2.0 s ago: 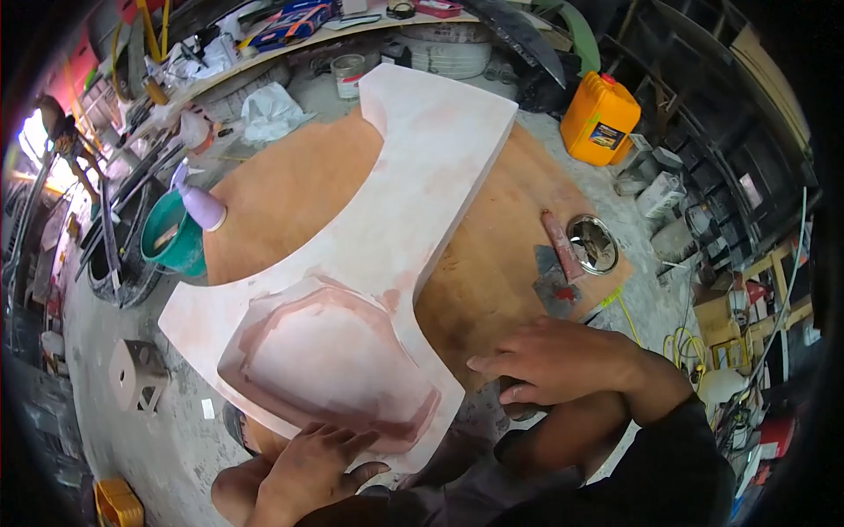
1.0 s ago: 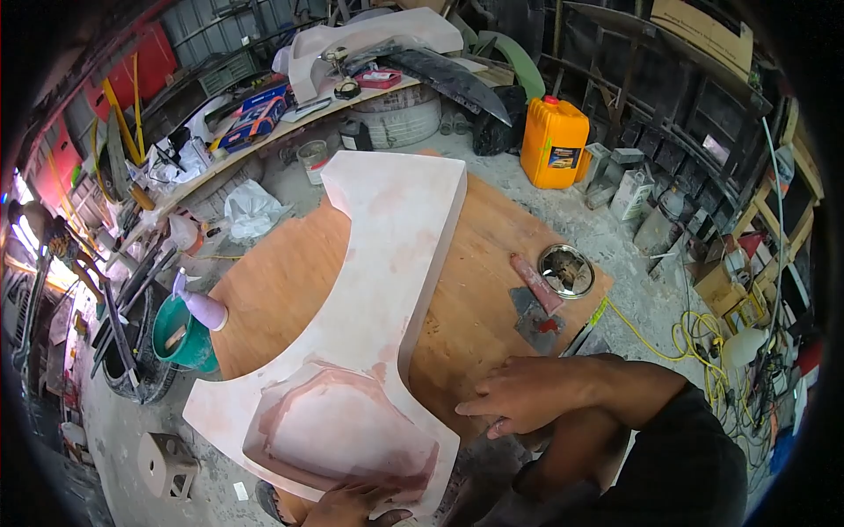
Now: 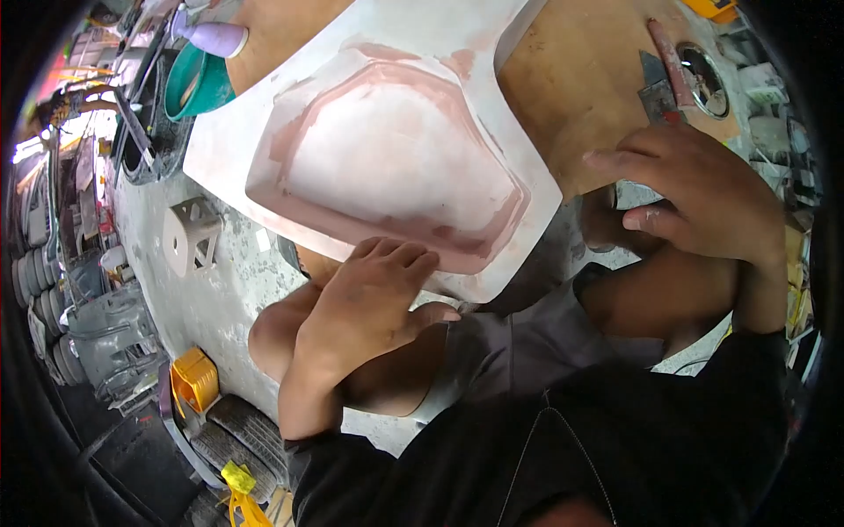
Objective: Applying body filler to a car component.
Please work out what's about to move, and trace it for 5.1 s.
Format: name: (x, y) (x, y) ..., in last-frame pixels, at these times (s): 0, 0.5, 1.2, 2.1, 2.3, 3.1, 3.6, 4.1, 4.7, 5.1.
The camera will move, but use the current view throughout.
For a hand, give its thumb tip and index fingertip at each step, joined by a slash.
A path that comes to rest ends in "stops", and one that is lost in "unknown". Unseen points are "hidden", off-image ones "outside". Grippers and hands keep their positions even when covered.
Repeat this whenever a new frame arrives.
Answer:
left hand: (448, 310)/(431, 261) (443, 301)/(442, 256) (420, 289)/(412, 248) (385, 277)/(383, 236) (393, 283)/(401, 252) (385, 284)/(401, 248) (321, 265)/(317, 219) (325, 280)/(292, 217) (381, 291)/(354, 226) (400, 303)/(384, 245)
right hand: (641, 221)/(607, 161) (648, 222)/(610, 154) (653, 219)/(612, 152) (653, 219)/(606, 152) (645, 215)/(601, 150) (649, 220)/(601, 162) (657, 218)/(612, 146) (658, 210)/(620, 147) (650, 209)/(619, 139) (639, 227)/(599, 158)

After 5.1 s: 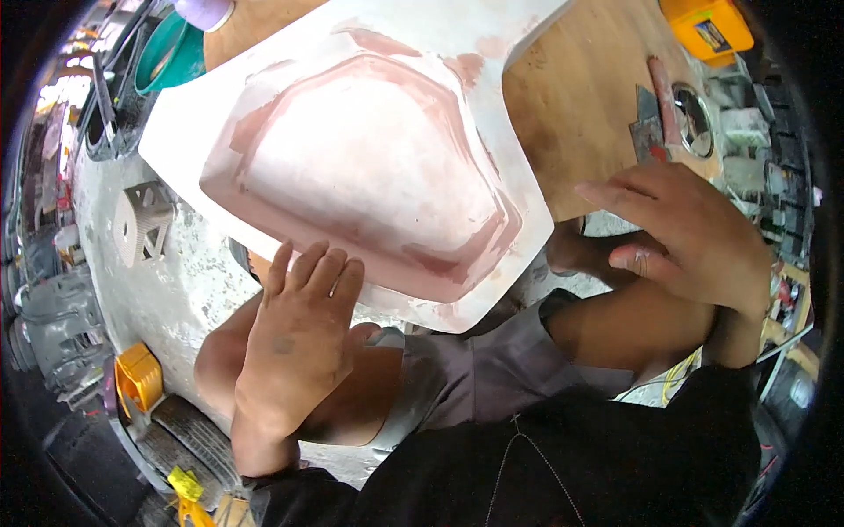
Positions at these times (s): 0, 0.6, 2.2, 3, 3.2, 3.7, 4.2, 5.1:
left hand: (364, 325)/(351, 260) (382, 318)/(375, 248) (440, 369)/(448, 294) (385, 345)/(386, 275) (385, 347)/(389, 273) (380, 358)/(373, 282) (385, 351)/(382, 278) (387, 352)/(379, 280)
right hand: (630, 262)/(599, 189) (677, 232)/(674, 219) unknown

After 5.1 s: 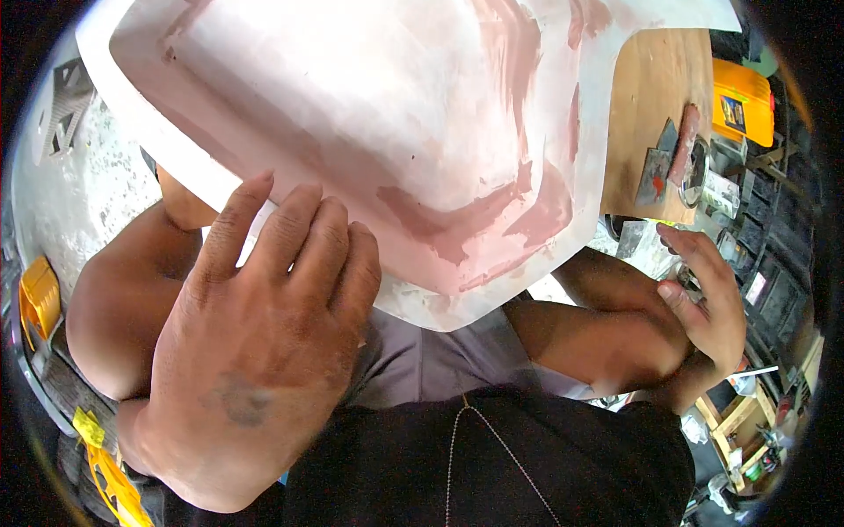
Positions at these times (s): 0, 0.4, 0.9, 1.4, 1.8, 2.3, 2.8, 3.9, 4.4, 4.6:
white car fender panel with pink filler patches: (369, 112) (369, 112) (369, 112) (369, 112) (369, 112) (387, 70) (413, 30) (442, 6) outside outside
left hand: (336, 338)/(348, 237) (328, 349)/(345, 241) (337, 339)/(342, 250) (368, 330)/(403, 270) (386, 328)/(427, 280) (421, 315)/(433, 278) (415, 286)/(420, 243) (490, 395)/(466, 358) (504, 505)/(428, 507) (512, 512)/(402, 509)
right hand: (666, 292)/(668, 231) (661, 291)/(663, 232) (642, 315)/(641, 252) unknown

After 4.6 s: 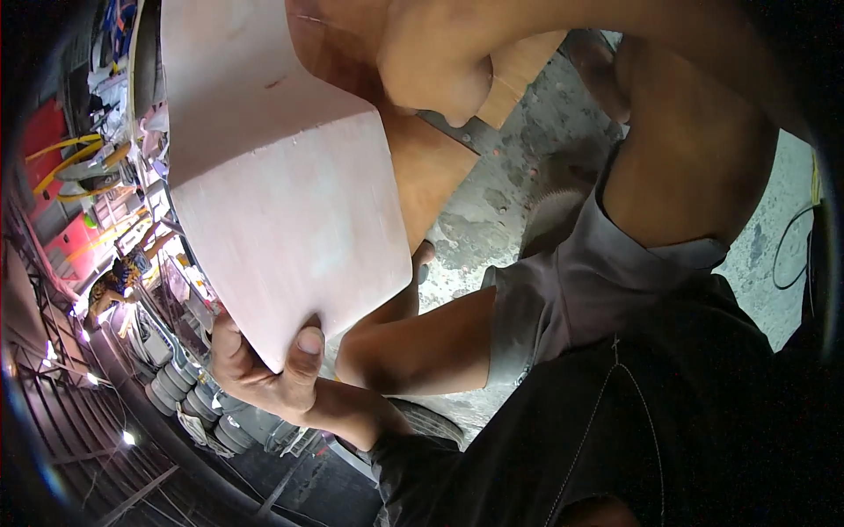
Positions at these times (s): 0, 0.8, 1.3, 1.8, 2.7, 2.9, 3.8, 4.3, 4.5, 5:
white car fender panel with pink filler patches: (270, 158) (293, 160) (285, 156) (296, 154) (295, 157) (297, 154) (276, 116) (204, 89) (132, 111) (150, 151)
left hand: (310, 335)/(267, 307) (356, 320)/(302, 292) (354, 322)/(303, 295) (363, 323)/(311, 294) (364, 328)/(305, 297) (366, 327)/(306, 299) (309, 332)/(261, 314) (152, 365)/(143, 331) (72, 359)/(69, 332) (63, 357)/(58, 327)
right hand: (557, 104)/(481, 70) (519, 77)/(458, 53) (521, 76)/(463, 54) (510, 64)/(451, 46) (471, 65)/(417, 56) (459, 62)/(405, 54) (383, 14)/(373, 17) (370, 22)/(352, 33) (342, 46)/(319, 63) (330, 80)/(305, 98)

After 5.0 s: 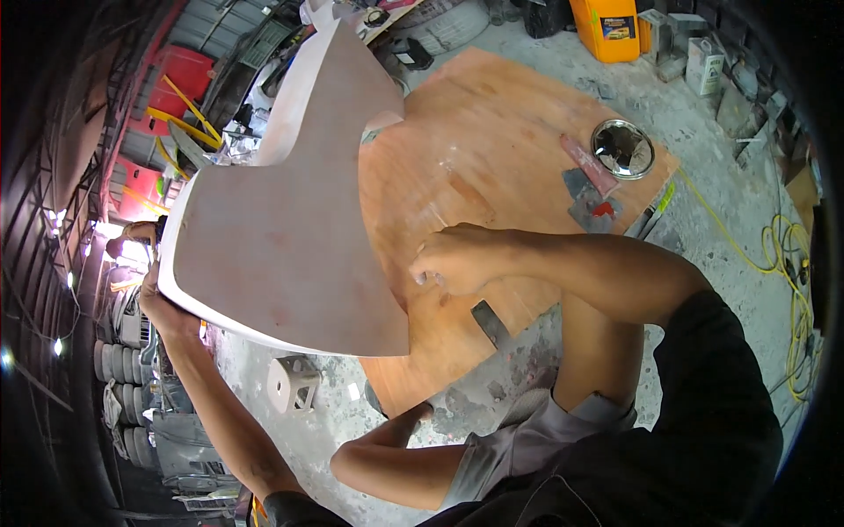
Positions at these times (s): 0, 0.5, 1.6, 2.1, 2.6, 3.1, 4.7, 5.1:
white car fender panel with pink filler patches: (290, 217) (294, 221) (336, 244) (389, 309) (453, 312) (457, 306) (361, 264) (388, 209)
left hand: (155, 265)/(168, 247) (147, 288)/(159, 268) (188, 219)/(203, 210) (193, 260)/(209, 255) (253, 281)/(267, 275) (292, 279)/(305, 271) (339, 504)/(353, 500) (363, 422)/(371, 412)
right hand: (448, 279)/(431, 280) (398, 220)/(396, 224) (375, 67)/(353, 89) (437, 102)/(401, 116) (437, 126)/(414, 143) (418, 145)/(408, 159) (506, 290)/(507, 283) (519, 200)/(509, 197)

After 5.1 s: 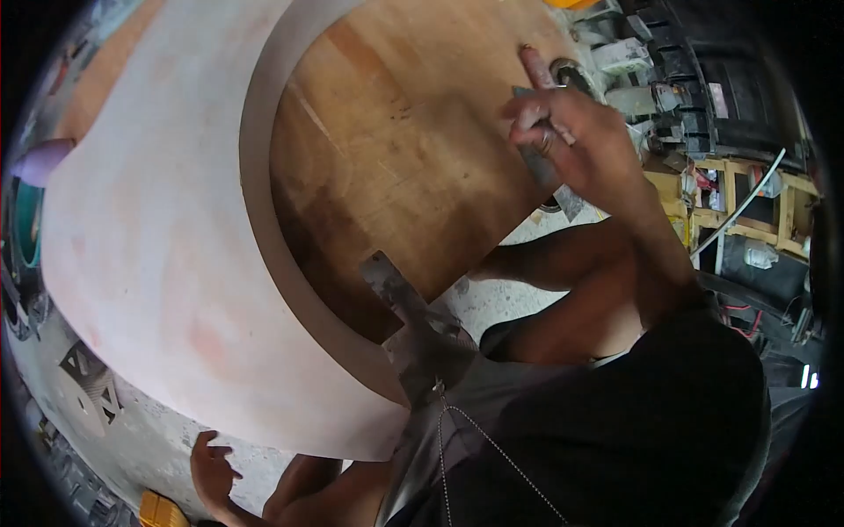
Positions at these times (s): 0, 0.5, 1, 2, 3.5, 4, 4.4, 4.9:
metal spreader with red putty: (543, 167) (543, 167) (543, 167) (543, 167) (456, 123) (359, 432) (353, 439) (380, 436)
plain metal spreader: (570, 202) (544, 186) (530, 179) (682, 235) (594, 112) (392, 257) (390, 306) (382, 325)
left hand: (219, 451)/(214, 430) (143, 503)/(117, 481) (123, 525)/(89, 493) (212, 431)/(190, 382) (352, 145)/(356, 122) (334, 477)/(299, 400) (334, 471)/(310, 417) (365, 463)/(357, 437)
right hand: (528, 133)/(525, 125) (669, 170)/(686, 151) (558, 201)/(548, 204) (689, 272)/(698, 274) (650, 114)/(648, 74) (435, 298)/(406, 375) (421, 357)/(396, 414) (424, 370)/(397, 428)

